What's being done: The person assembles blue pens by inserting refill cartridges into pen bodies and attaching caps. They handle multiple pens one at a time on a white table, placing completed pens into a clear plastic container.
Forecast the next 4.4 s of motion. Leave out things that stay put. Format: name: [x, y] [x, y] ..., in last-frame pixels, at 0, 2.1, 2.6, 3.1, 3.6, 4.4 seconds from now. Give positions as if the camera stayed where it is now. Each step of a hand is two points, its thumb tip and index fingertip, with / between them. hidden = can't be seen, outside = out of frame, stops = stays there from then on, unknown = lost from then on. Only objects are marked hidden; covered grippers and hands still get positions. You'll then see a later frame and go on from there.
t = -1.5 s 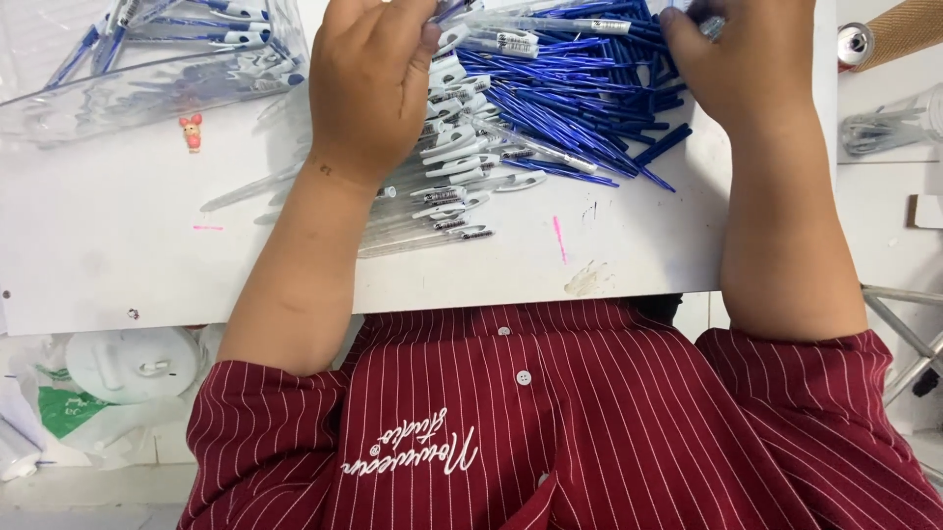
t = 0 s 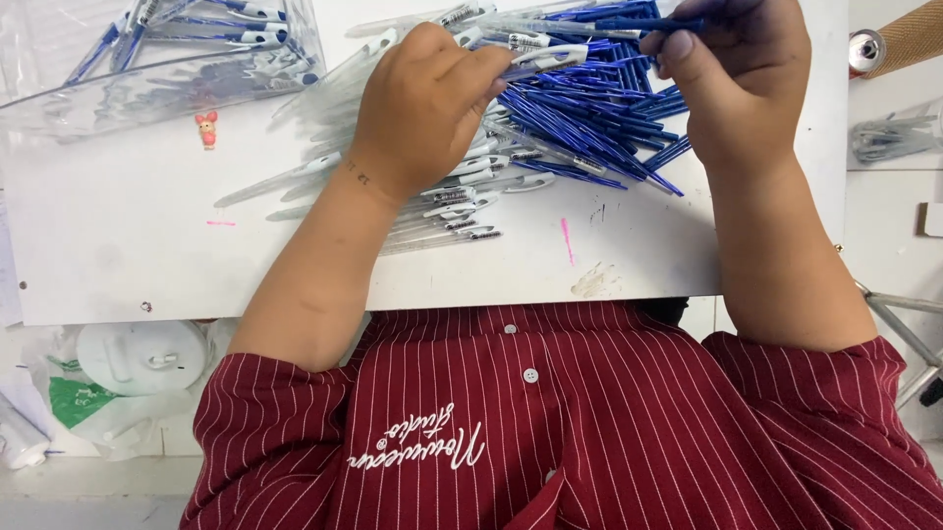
clear pen barrel with white clip: hidden hidden [430, 50] [444, 36] [463, 37] [537, 99]
left hand: [497, 76]/[500, 73] [393, 38]/[399, 22] [418, 67]/[412, 52] [432, 51]/[425, 38] [458, 50]/[457, 35] [509, 101]/[540, 81]
right hand: [673, 35]/[697, 13] outside/[694, 2] unknown

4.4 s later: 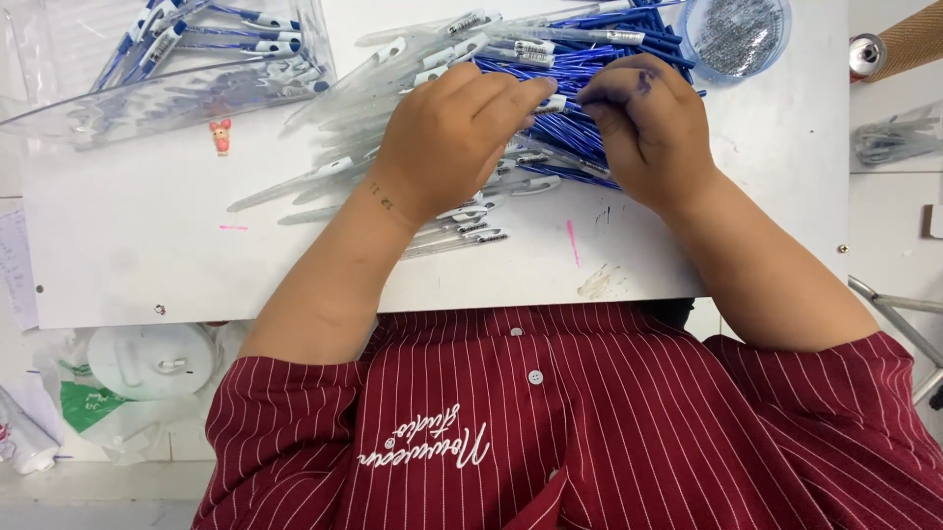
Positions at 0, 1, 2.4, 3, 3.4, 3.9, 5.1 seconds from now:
clear pen barrel with white clip: [542, 103] [513, 53] [464, 13] [487, 25] [489, 35] [535, 90] [542, 90]
blue pen plunger cap: hidden hidden hidden hidden [668, 17] [568, 93] [592, 85]
left hand: [515, 106]/[545, 86] [487, 68]/[508, 43] [441, 28]/outside [473, 52]/[485, 26] [480, 62]/[497, 33] [513, 87]/[536, 67] [521, 106]/[546, 53]
right hand: [598, 96]/[588, 94] [580, 90]/[582, 84] [665, 40]/[675, 25] [663, 66]/[674, 47] [674, 31]/[675, 25] [591, 93]/[578, 81] [612, 86]/[604, 80]

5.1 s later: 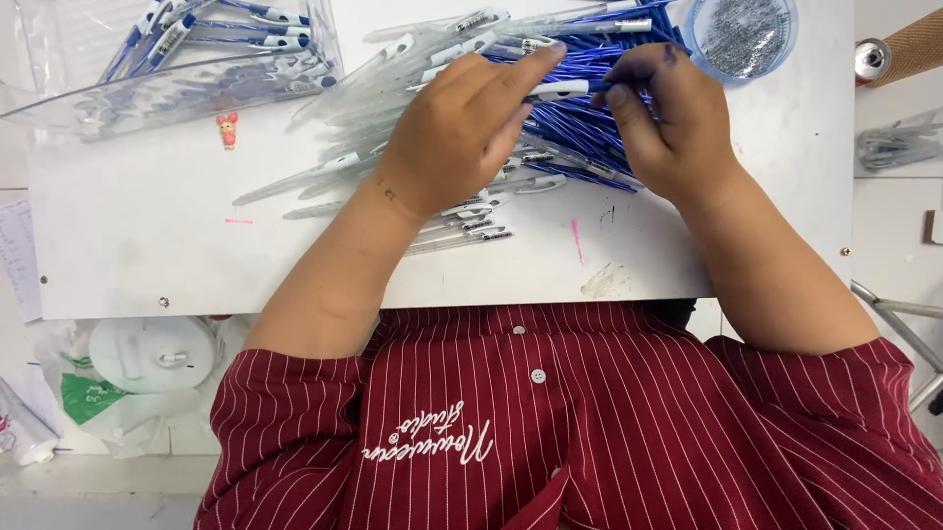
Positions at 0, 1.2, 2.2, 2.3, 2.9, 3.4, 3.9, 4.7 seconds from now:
clear pen barrel with white clip: [548, 91] outside hidden hidden hidden hidden hidden hidden
clear pen barrel with white clip: hidden hidden [452, 39] [453, 38] [448, 41] [443, 15] stops
left hand: [527, 106]/[553, 54] outside [405, 66]/[423, 59] [411, 63]/[428, 51] [412, 60]/[425, 46] [411, 39]/[425, 12] [423, 40]/[432, 22] [421, 45]/[431, 19]
right hand: [618, 88]/[610, 82] outside outside [737, 4]/outside [735, 13]/[739, 13] [722, 32]/[740, 23] [714, 37]/[732, 27] outside

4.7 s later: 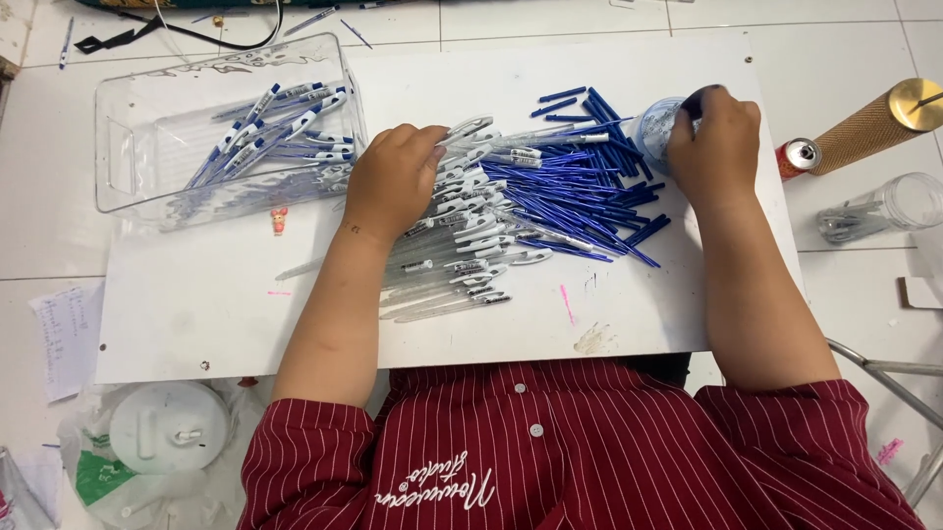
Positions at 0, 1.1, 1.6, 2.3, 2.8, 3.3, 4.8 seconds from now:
clear pen barrel with white clip: [458, 132] [511, 157] [476, 121] [492, 134] [464, 118] [473, 127] [494, 144]
left hand: [437, 153]/[444, 135] [480, 168]/[497, 153] [455, 146]/[463, 124] [467, 153]/[477, 136] [445, 142]/[452, 122] [453, 148]/[460, 128] [471, 161]/[486, 141]
right hand: [687, 115]/[690, 111] [563, 150]/[558, 143] [755, 278]/[766, 289] [755, 376]/[774, 366] [600, 152]/[605, 132] [591, 176]/[591, 161] [669, 103]/[660, 121]

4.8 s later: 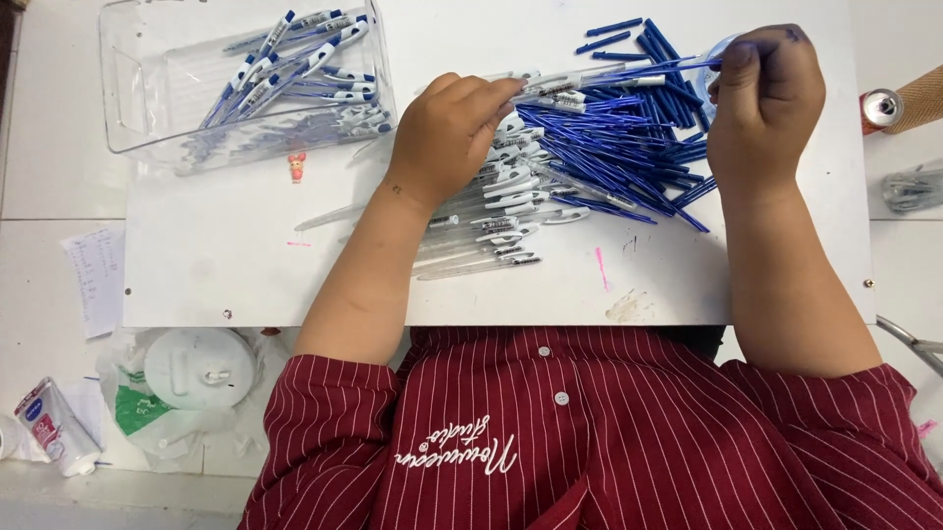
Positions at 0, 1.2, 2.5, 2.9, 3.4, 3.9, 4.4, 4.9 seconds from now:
clear pen barrel with white clip: [530, 88] [542, 91] [525, 84] [529, 86] [542, 89] [546, 100] [549, 102] [552, 107]
blue ink refill: [656, 69] [647, 70] [519, 89] hidden hidden hidden hidden hidden
blue pen plunger cap: hidden hidden hidden [640, 73] [617, 92] [614, 101] stops
left hand: [502, 108]/[521, 84] [510, 113]/[525, 91] [506, 108]/[513, 86] [507, 106]/[514, 84] [511, 112]/[527, 91] [514, 120]/[530, 102] [512, 124]/[534, 106] [515, 129]/[536, 110]
right hand: [745, 39]/[729, 62] [738, 43]/[721, 71] [665, 107]/[678, 103] [667, 86]/[665, 75] [635, 103]/[641, 92] [628, 109]/[634, 105] stops

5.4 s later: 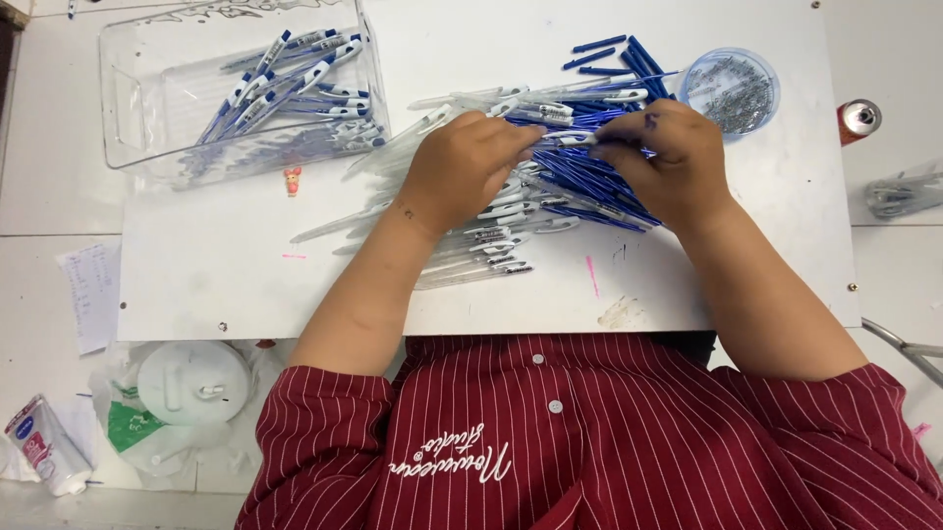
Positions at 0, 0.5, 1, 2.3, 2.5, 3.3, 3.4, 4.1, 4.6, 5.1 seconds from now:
clear pen barrel with white clip: hidden hidden hidden [488, 114] [488, 114] [498, 107] [498, 108] [503, 100] [544, 138] [541, 134]
left hand: [522, 154]/[542, 135] [525, 140]/[534, 128] [518, 135]/[537, 121] [467, 124]/[471, 127] [468, 125]/[468, 122] [483, 116]/[483, 110] [484, 121]/[487, 108] [496, 119]/[498, 96] [541, 147]/[546, 125] [538, 146]/[543, 121]
right hand: [594, 143]/[599, 138] [614, 125]/[610, 117] [622, 122]/[603, 148] [681, 77]/[672, 77] [692, 76]/[688, 73] [694, 103]/[698, 85] [692, 103]/[699, 87] [695, 68]/[697, 65] [588, 138]/[577, 131] [581, 149]/[584, 118]

